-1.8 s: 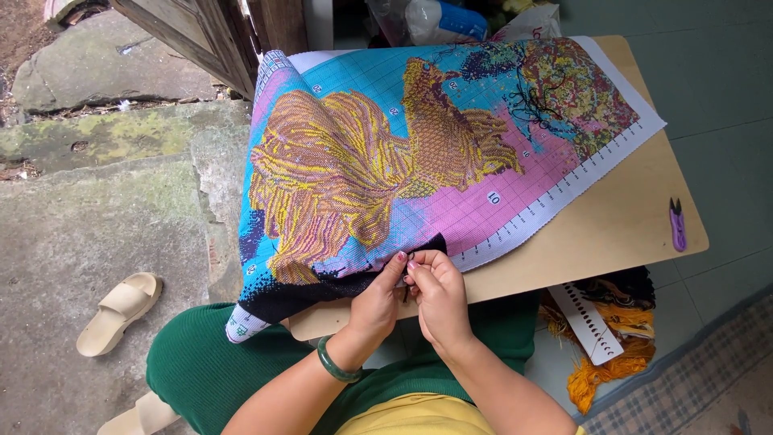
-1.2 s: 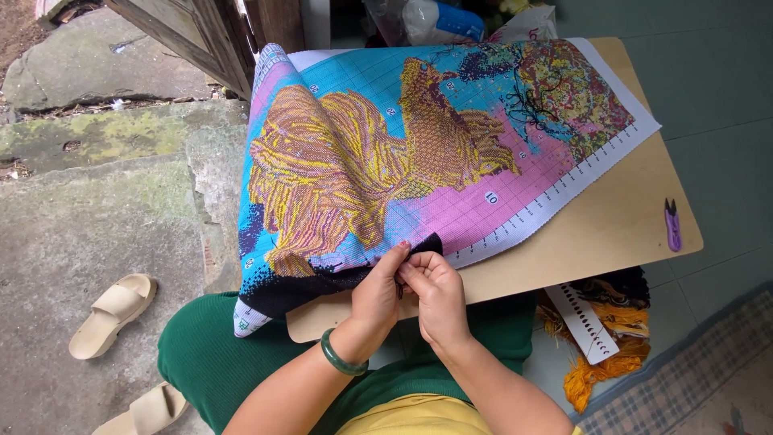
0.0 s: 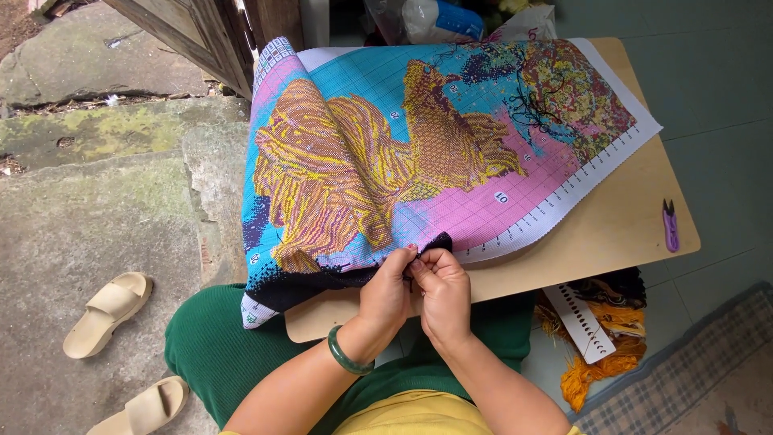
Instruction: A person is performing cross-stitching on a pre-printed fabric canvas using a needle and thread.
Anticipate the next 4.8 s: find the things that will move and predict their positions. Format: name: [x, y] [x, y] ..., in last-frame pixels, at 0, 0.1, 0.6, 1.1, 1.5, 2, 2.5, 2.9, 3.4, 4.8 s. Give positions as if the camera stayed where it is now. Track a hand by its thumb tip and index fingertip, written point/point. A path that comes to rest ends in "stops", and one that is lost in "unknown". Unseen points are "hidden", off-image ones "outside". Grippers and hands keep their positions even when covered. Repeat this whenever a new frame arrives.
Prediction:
needle with black thread: [414, 261] [415, 261] [413, 261] [415, 261] [423, 257] [480, 231] [548, 252] [444, 259] [417, 266] [416, 262]
left hand: [413, 248]/[421, 253] [414, 248]/[422, 252] [414, 249]/[421, 253] [417, 251]/[423, 254] [419, 241]/[423, 233] [403, 246]/[404, 236] [400, 249]/[400, 240] [406, 247]/[408, 241] [416, 259]/[413, 247] [414, 250]/[414, 245]
right hand: [409, 256]/[411, 261] [410, 256]/[412, 261] [411, 259]/[412, 263] [413, 257]/[413, 261] [438, 241]/[445, 229] [494, 221]/[493, 228] [616, 227]/[607, 235] [451, 251]/[462, 217] [422, 268]/[418, 270] [422, 263]/[415, 256]

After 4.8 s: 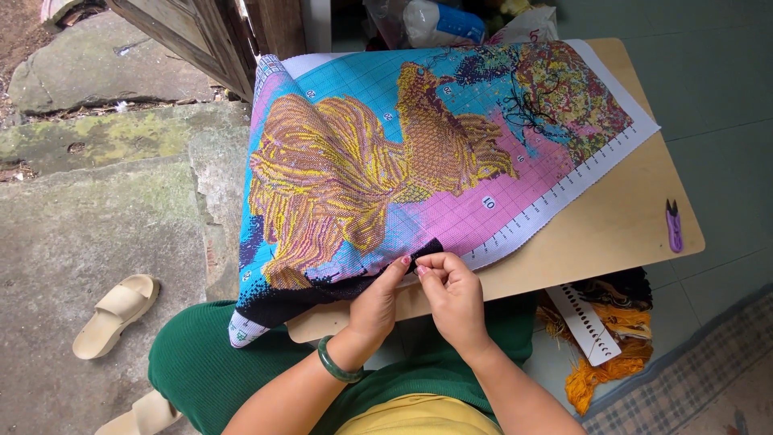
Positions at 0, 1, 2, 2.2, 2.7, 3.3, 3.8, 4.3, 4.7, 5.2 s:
needle with black thread: [417, 266] [412, 264] [458, 245] [551, 258] [439, 258] [414, 261] stops
left hand: [415, 254]/[415, 248] [407, 256]/[407, 254] [401, 254]/[401, 240] [398, 255]/[402, 249] [405, 253]/[399, 251] [406, 247]/[408, 244] [407, 244]/[410, 245] [404, 247]/[408, 244] [409, 247]/[410, 244] [401, 252]/[402, 249]
right hand: [423, 267]/[416, 260] [419, 263]/[413, 264] [475, 248]/[472, 247] [627, 228]/[629, 242] [450, 256]/[444, 252] [413, 263]/[412, 259] [414, 264]/[412, 259] [414, 265]/[411, 258] [413, 264]/[410, 259] [408, 264]/[409, 268]

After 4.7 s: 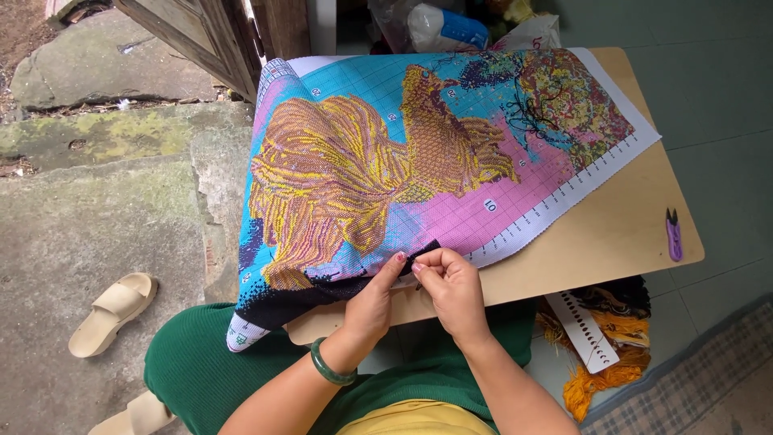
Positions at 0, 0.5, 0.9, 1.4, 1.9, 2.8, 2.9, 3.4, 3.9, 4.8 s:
needle with black thread: [412, 263] [408, 266] [408, 265] [412, 259] [544, 251] [415, 275] [415, 278] [415, 266] stops
right hand: [412, 266]/[410, 262] [408, 267]/[409, 270] [409, 264]/[415, 264] [423, 254]/[419, 255] [607, 222]/[604, 235] [434, 273]/[430, 275] [429, 276]/[424, 277] [420, 268]/[417, 260] [420, 269]/[417, 260] [413, 264]/[412, 265]

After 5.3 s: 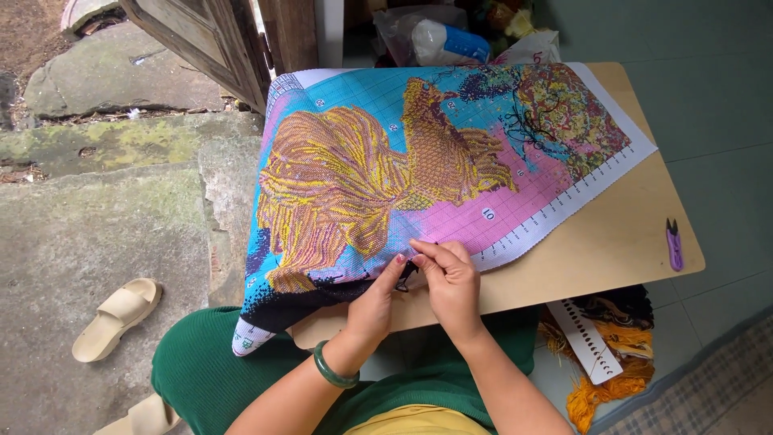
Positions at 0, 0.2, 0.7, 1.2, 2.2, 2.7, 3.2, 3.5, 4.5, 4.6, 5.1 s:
needle with black thread: [411, 265] [412, 260] [521, 252] [435, 247] [418, 272] [414, 270] [411, 260] [514, 256] [555, 256] [531, 265] [439, 238]
left hand: [412, 247]/[405, 245] [412, 252]/[406, 247] [401, 256]/[400, 254] [414, 260]/[410, 258] [415, 259]/[414, 255] [415, 264]/[411, 257] [418, 250]/[410, 245] [405, 257]/[405, 257] [410, 263]/[413, 257] [413, 263]/[411, 261] [418, 258]/[414, 258]
right hand: [415, 254]/[411, 245] [421, 251]/[421, 254] [581, 223]/[569, 229] [442, 249]/[438, 243] [421, 277]/[418, 269] [418, 270]/[416, 273] [417, 256]/[414, 246] [570, 234]/[570, 244] [623, 223]/[623, 227] [574, 231]/[572, 230] [447, 237]/[443, 231]

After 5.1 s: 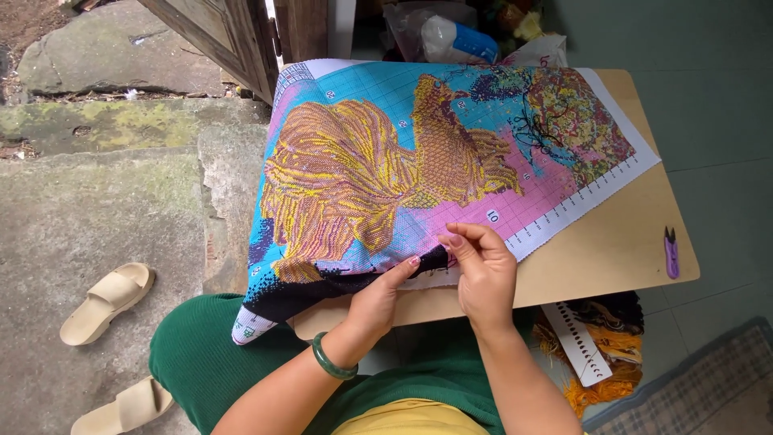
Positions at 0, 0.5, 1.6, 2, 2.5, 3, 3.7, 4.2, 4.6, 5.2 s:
printed rooster cross-stitch canvas: [420, 180] [423, 178] [420, 181] [421, 180] [422, 180] [420, 179] [425, 191] [427, 197] [423, 194] [420, 181]
needle with black thread: [446, 236] [431, 267] [425, 267] [425, 269] [421, 269] [419, 254] [463, 265] [447, 255] [572, 208] [435, 266]
left hand: [423, 254]/[418, 254] [421, 261]/[420, 259] [438, 265]/[433, 252] [425, 261]/[420, 253] [425, 263]/[416, 256] [419, 254]/[415, 246] [449, 261]/[412, 252] [451, 279]/[422, 264] [424, 272]/[431, 266] [432, 259]/[414, 258]
right hand: [454, 235]/[450, 228] [434, 269]/[431, 261] [423, 269]/[423, 262] [424, 271]/[423, 266] [421, 268]/[421, 271] [423, 252]/[433, 235] [510, 227]/[498, 230] [476, 199]/[476, 196] [638, 155]/[636, 164] [447, 271]/[441, 267]

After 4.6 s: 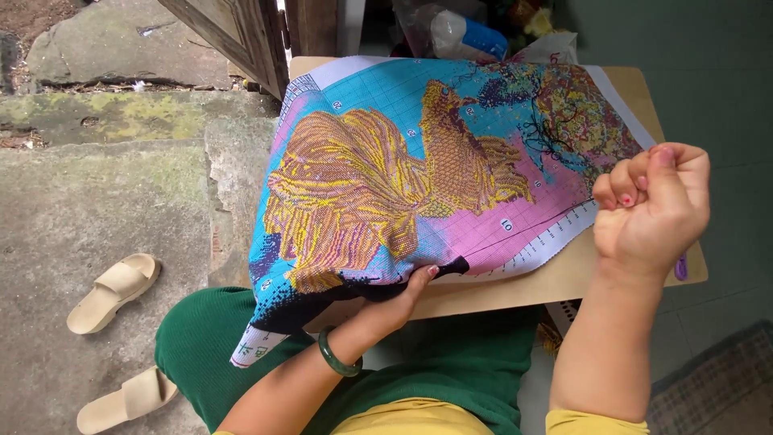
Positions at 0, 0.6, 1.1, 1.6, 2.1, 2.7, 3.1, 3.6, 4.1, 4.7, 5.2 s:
needle with black thread: [587, 205] [445, 261] [436, 256] [437, 255] [433, 255] [432, 255] [429, 249] [467, 251] [558, 264] [440, 261] [437, 258]
left hand: [433, 267]/[440, 261] [442, 253]/[423, 252] [432, 256]/[422, 251] [436, 253]/[429, 245] [435, 249]/[425, 246] [435, 250]/[426, 243] [443, 245]/[433, 245] [424, 258]/[428, 242] [432, 255]/[423, 256] [433, 257]/[419, 257] [434, 252]/[424, 248]
right hand: [658, 152]/[657, 161] [457, 266]/[451, 262] [437, 261]/[434, 254] [437, 261]/[435, 254] [432, 262]/[431, 262] [432, 258]/[434, 261] [432, 253]/[450, 243] [477, 246]/[474, 253] [605, 246]/[600, 241] [442, 270]/[439, 261] [437, 267]/[435, 259]

